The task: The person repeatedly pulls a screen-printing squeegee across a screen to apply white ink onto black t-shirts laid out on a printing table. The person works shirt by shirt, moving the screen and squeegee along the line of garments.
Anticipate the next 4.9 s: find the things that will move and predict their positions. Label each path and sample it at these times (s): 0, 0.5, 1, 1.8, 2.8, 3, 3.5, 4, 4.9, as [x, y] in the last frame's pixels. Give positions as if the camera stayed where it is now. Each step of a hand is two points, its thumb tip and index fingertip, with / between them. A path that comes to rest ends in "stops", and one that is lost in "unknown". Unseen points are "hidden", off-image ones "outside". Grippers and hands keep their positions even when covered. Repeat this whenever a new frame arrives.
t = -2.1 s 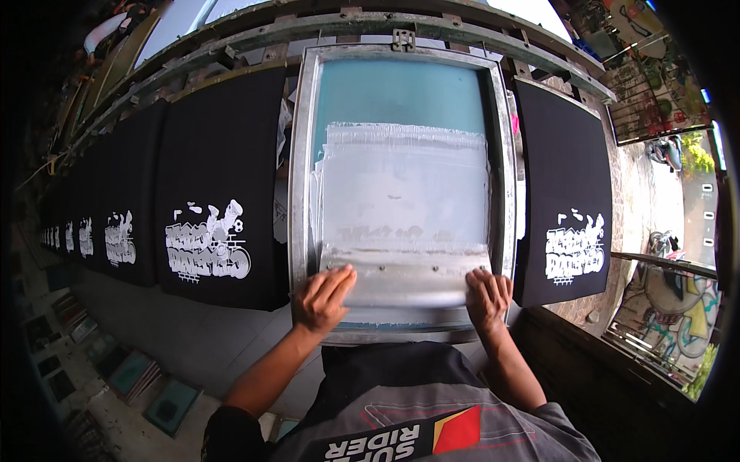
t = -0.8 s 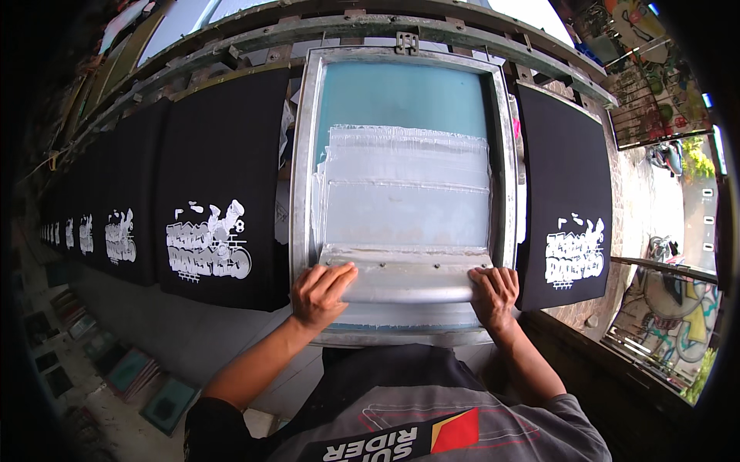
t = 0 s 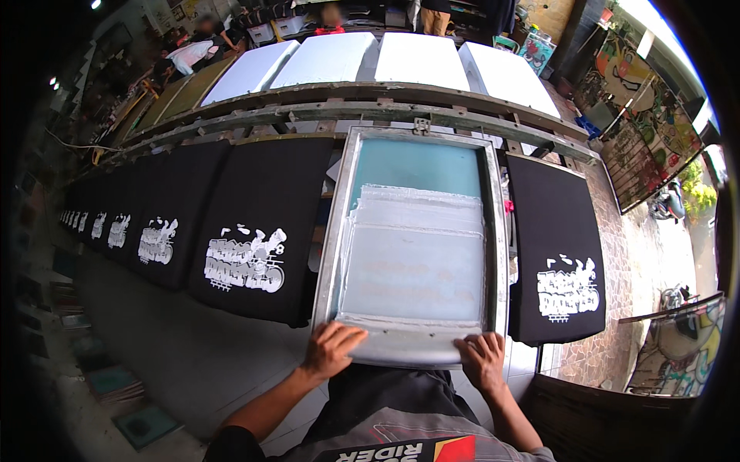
aluminium screen-printing frame with teal mesh: [416, 240] [413, 241] [416, 245] [533, 273] [547, 263] [548, 255] [546, 259] [546, 262] [556, 259]
wide metal-handled squeegee: [407, 344] [404, 347] [409, 348] [510, 384] [556, 353] [559, 347] [558, 348] [564, 343] [568, 330]
left hand: [348, 345]/[366, 330] [331, 330]/[318, 319] [314, 303]/[306, 332] [461, 329]/[448, 341] [505, 316]/[491, 330] [509, 313]/[494, 328] [505, 311]/[491, 332] [501, 316]/[488, 311] [538, 338]/[544, 322]
right hand: [465, 354]/[459, 338] [487, 349]/[507, 324] [515, 306]/[511, 326] [598, 345]/[586, 356] [614, 303]/[605, 315] [615, 297]/[607, 309] [609, 298]/[602, 307] [586, 356]/[591, 330] [595, 324]/[597, 319]

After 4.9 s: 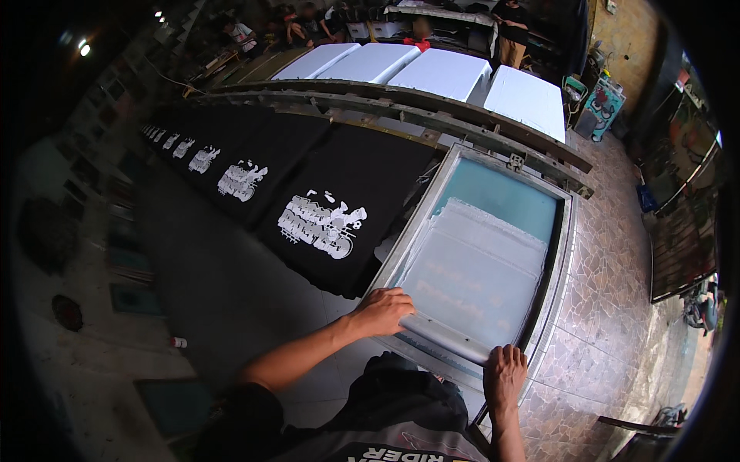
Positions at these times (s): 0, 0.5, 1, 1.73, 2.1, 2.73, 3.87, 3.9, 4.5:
wide metal-handled squeegee: [445, 342] [444, 345] [473, 288] [441, 348] [443, 350] [487, 259] [498, 241] [497, 245] [437, 353]
left hand: [402, 326]/[414, 312] [395, 327]/[410, 319] [421, 266]/[434, 261] [400, 324]/[410, 318] [389, 331]/[407, 323] [449, 244]/[447, 233] [456, 234]/[451, 223] [454, 240]/[449, 228] [396, 350]/[408, 331]
right hand: [493, 360]/[497, 355] [492, 366]/[492, 362] [519, 310]/[519, 307] [491, 374]/[493, 364] [486, 384]/[492, 369] [529, 284]/[534, 277] [536, 269]/[542, 261] [535, 275]/[542, 267] [469, 401]/[479, 369]

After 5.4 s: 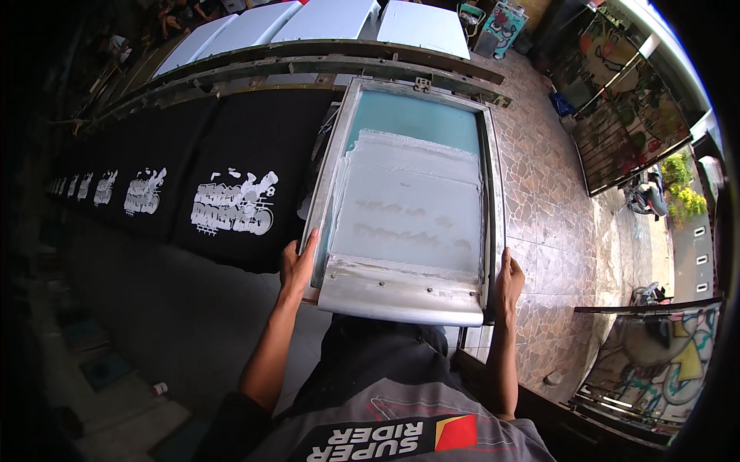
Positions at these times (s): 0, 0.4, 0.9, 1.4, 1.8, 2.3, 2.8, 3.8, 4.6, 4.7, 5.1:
aluminium screen-printing frame with teal mesh: [409, 196] [473, 212] [555, 237] [554, 222] [569, 190] [579, 159] [550, 109] [502, 47] [482, 24] [478, 20] [448, 5]
wide metal-handled squeegee: [401, 296] [457, 323] [534, 332] [556, 310] [566, 266] [575, 209] [567, 152] [544, 76] [505, 38] [500, 32] [479, 12]
left hand: [315, 229]/[305, 258] [389, 251]/[378, 273] [509, 269]/[490, 279] [534, 257]/[520, 272] [553, 201]/[532, 207] [559, 143]/[539, 152] [538, 97]/[527, 109] [511, 41]/[511, 57] [472, 8]/[463, 15] [470, 2]/[457, 7] outside
right hand: [509, 248]/[498, 269] [559, 288]/[547, 298] [606, 316]/[598, 317] [616, 279]/[598, 297] [618, 244]/[606, 260] [605, 184]/[601, 198] [581, 126]/[581, 135] [549, 58]/[549, 59] [530, 43]/[535, 37] [525, 40]/[529, 32] [494, 7]/[496, 9]

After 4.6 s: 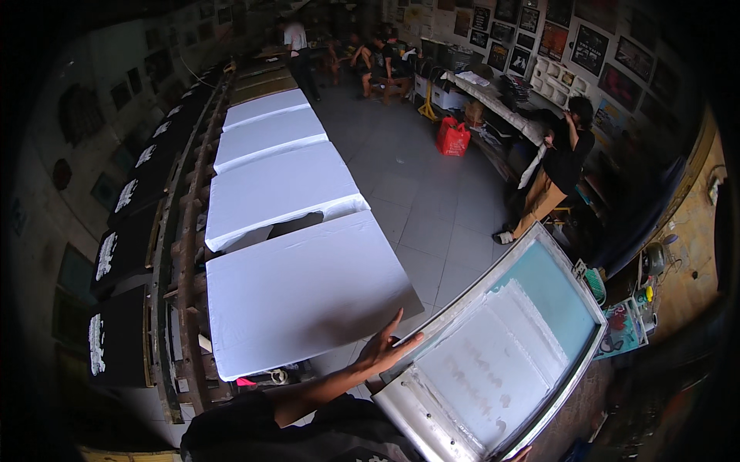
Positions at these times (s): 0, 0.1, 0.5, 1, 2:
aluminium screen-printing frame with teal mesh: [497, 350] [508, 333] [519, 259] [466, 187] [423, 119]
wide metal-handled squeegee: [425, 422] [441, 405] [497, 335] [470, 252] [448, 153]
left hand: [420, 336]/[408, 328] [439, 321]/[427, 305] [469, 259]/[455, 262] [425, 195]/[413, 210] [405, 116]/[398, 133]
right hand: [502, 448]/[528, 446] [513, 432]/[540, 428] [565, 335]/[573, 333] [529, 242]/[536, 230] [473, 134]/[474, 144]

